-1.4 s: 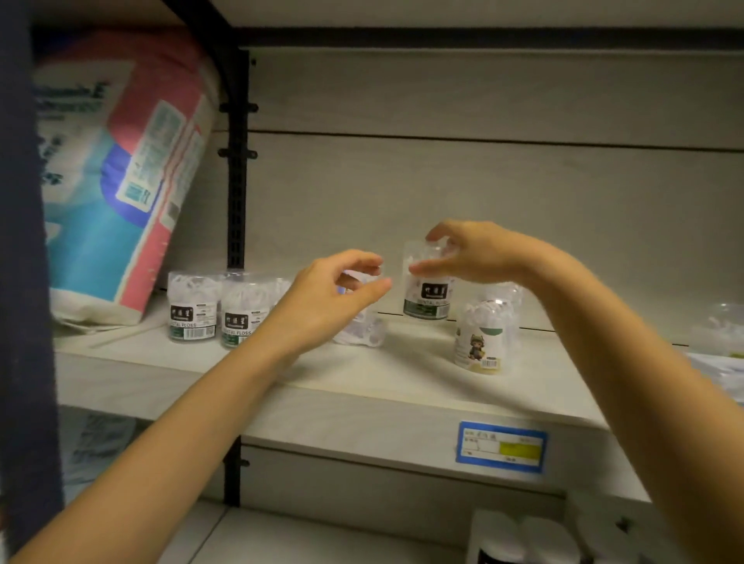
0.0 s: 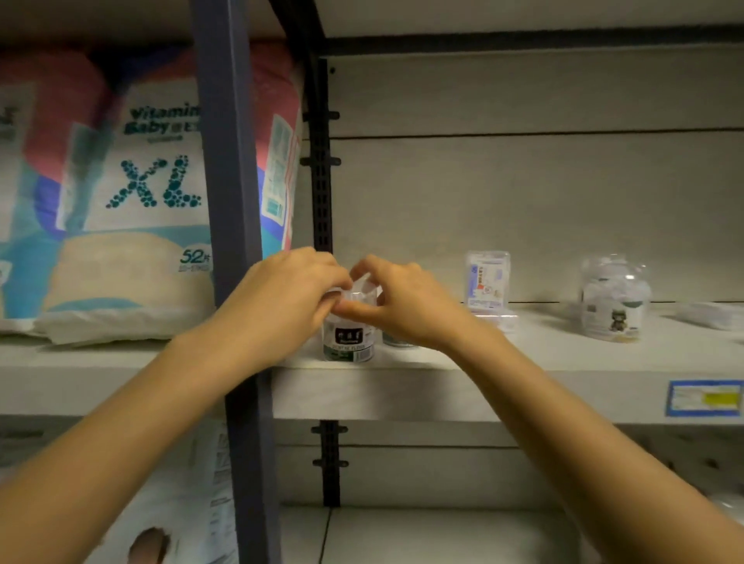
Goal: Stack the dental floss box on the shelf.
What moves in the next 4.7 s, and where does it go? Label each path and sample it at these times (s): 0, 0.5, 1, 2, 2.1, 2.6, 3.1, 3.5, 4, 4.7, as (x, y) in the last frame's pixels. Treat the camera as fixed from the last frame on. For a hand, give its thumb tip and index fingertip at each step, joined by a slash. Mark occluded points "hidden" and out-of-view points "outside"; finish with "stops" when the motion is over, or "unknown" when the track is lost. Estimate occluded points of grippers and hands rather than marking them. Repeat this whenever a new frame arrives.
flat floss box with purple label: (487, 280) (487, 280) (487, 280) (614, 280) (619, 278) (653, 293) (696, 315) outside outside outside
flat floss box with purple label: (494, 321) (494, 321) (494, 321) (494, 321) (494, 321) (495, 313) (590, 311) (552, 325) outside outside
left hand: (345, 290)/(358, 278) (329, 310)/(338, 295) (489, 329)/(491, 332) (510, 299)/(514, 293) (510, 302)/(503, 279) (484, 327)/(470, 303) (572, 338)/(548, 278) (534, 371)/(508, 286) outside outside
right hand: (328, 305)/(345, 274) (355, 315)/(349, 275) (528, 259)/(524, 251) (619, 265)/(589, 261) (623, 261)/(598, 260) (670, 275)/(629, 270) (740, 292)/(678, 280) outside outside outside

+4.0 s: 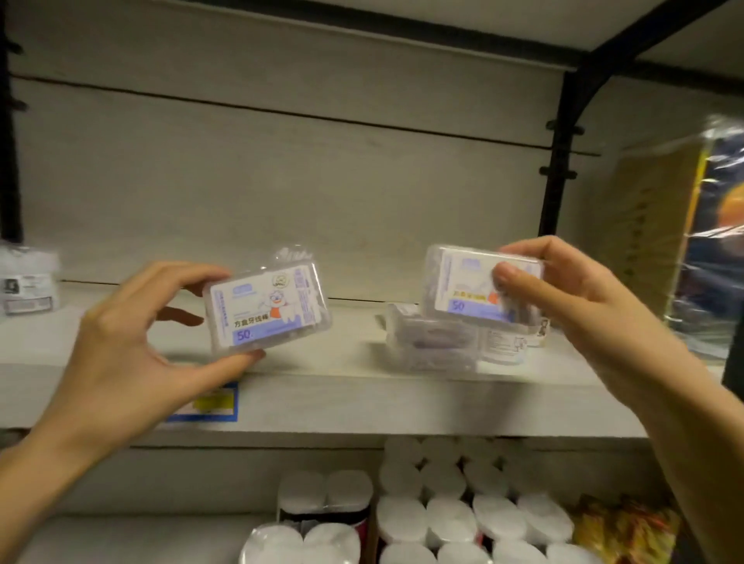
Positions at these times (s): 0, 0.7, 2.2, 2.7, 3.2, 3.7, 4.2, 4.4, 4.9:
flat floss box with purple label: (482, 287) (438, 285) (424, 280) stops
flat floss box with purple label: (267, 307) (327, 314) (370, 323) (413, 343) (419, 346) stops
left hand: (257, 361)/(244, 269) (315, 363)/(295, 278) (360, 359)/(353, 299) (396, 356)/(394, 324) (358, 259)/(372, 253) (359, 315)/(370, 309) (373, 312)/(384, 310) (387, 307)/(399, 309) (389, 307)/(401, 307)
right hand: (499, 265)/(487, 259) (435, 269)/(441, 282) (407, 325)/(386, 251) (433, 349)/(423, 326) (445, 358)/(432, 334) (449, 360)/(436, 341) (442, 352)/(431, 336) stops

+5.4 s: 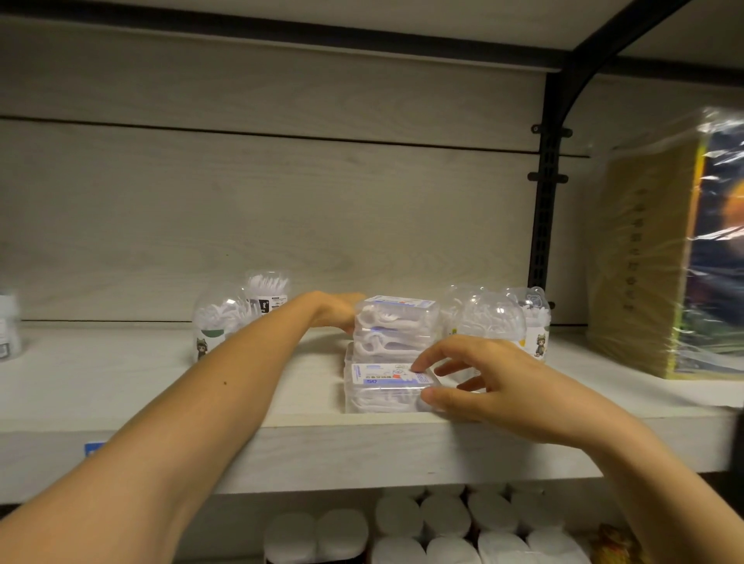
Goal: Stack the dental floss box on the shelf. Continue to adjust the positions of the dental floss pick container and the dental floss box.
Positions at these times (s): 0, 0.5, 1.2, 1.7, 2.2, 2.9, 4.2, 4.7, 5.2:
flat floss box with purple label: hidden (346, 246) (370, 282) (385, 299) (394, 361) (385, 356) stops
bear-shaped floss container with dark cartoon: (222, 320) (222, 320) (222, 320) (222, 320) (222, 320) hidden (84, 316) (119, 341) (476, 388)
left hand: (368, 335)/(373, 330) (353, 265)/(332, 220) (366, 338)/(328, 224) (359, 321)/(355, 293) (366, 386)/(378, 350) (261, 325)/(262, 304) (52, 401)/(72, 241) (59, 425)/(115, 255) (494, 476)/(464, 292)
right hand: (417, 390)/(406, 369) (419, 396)/(409, 371) (399, 267)/(387, 258) (407, 332)/(401, 262) (415, 389)/(410, 331) (395, 335)/(392, 273) (92, 301)/(145, 279) (97, 323)/(190, 280) (476, 370)/(464, 309)

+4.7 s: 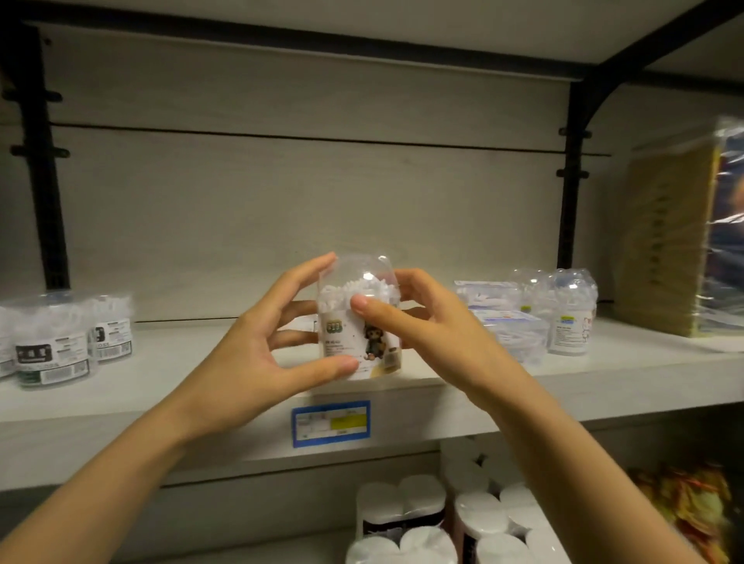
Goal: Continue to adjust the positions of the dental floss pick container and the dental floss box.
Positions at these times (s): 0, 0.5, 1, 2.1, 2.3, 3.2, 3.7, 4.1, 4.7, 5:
bear-shaped floss container with dark cartoon: (359, 316) (664, 334) (681, 290) (620, 310) stops
round floss pick jar with black label: (270, 327) (270, 327) (270, 327) (270, 327) (270, 327) (299, 328) (270, 316) (245, 332) (49, 348) (46, 357)
left hand: (355, 377)/(344, 249) (673, 387)/(628, 264) (663, 280)/(664, 244) (632, 265)/(628, 267) (581, 298)/(580, 300) (282, 346)/(277, 315) (275, 270)/(261, 280) (182, 366)/(183, 324) outside outside
right hand: (363, 300)/(366, 269) (648, 318)/(591, 281) (687, 283)/(651, 259) (662, 270)/(660, 268) (598, 312)/(601, 310) (312, 337)/(302, 294) (263, 324)/(246, 318) (218, 317)/(229, 270) outside/(9, 280) outside/(4, 296)

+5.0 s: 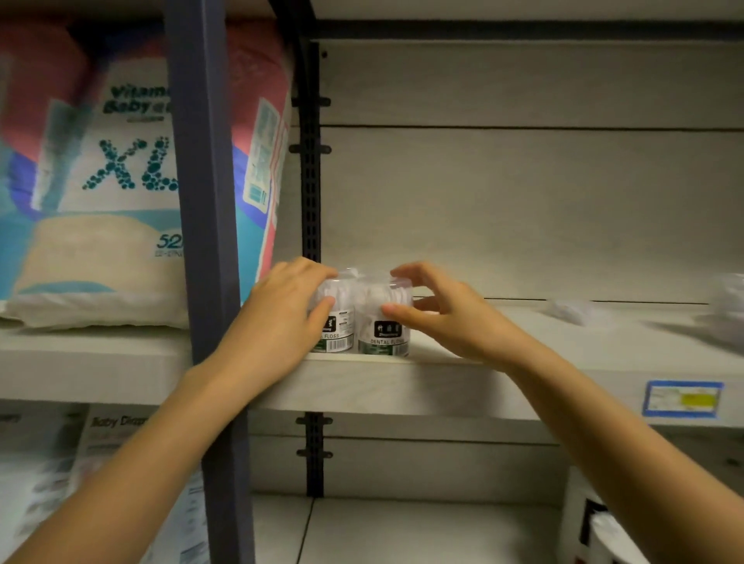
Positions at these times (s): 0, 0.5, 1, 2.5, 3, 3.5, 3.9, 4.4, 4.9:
round floss pick jar with black label: (385, 316) (377, 316) (369, 316) stops
flat floss box with purple label: (579, 313) (579, 313) (579, 313) outside outside outside outside stops
left hand: (334, 291)/(340, 265) (445, 274)/(449, 282) (558, 280)/(561, 285) outside outside outside outside outside outside
right hand: (383, 301)/(387, 265) (481, 312)/(480, 311) (588, 283)/(612, 294) outside outside outside outside outside outside

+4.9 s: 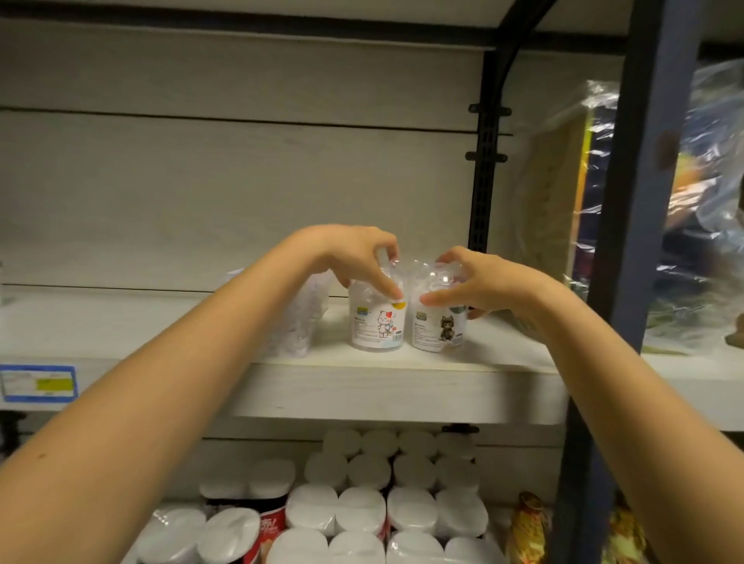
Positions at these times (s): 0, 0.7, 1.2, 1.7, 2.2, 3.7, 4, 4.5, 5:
bear-shaped floss container with dark cartoon: (439, 307) (406, 282) outside outside outside (99, 281) stops
bear-shaped floss container with white cat: (378, 307) (312, 285) outside outside outside (51, 279) stops
left hand: (405, 293)/(400, 263) (327, 253)/(348, 229) outside outside outside (32, 265)/(57, 237) (16, 229)/(37, 215) (104, 276)/(96, 286) (380, 231)/(376, 229)
right hand: (419, 297)/(432, 259) (403, 260)/(386, 210) outside/(10, 202) outside outside (80, 261)/(102, 241) (56, 241)/(78, 226) (163, 314)/(155, 306) (412, 250)/(412, 239)

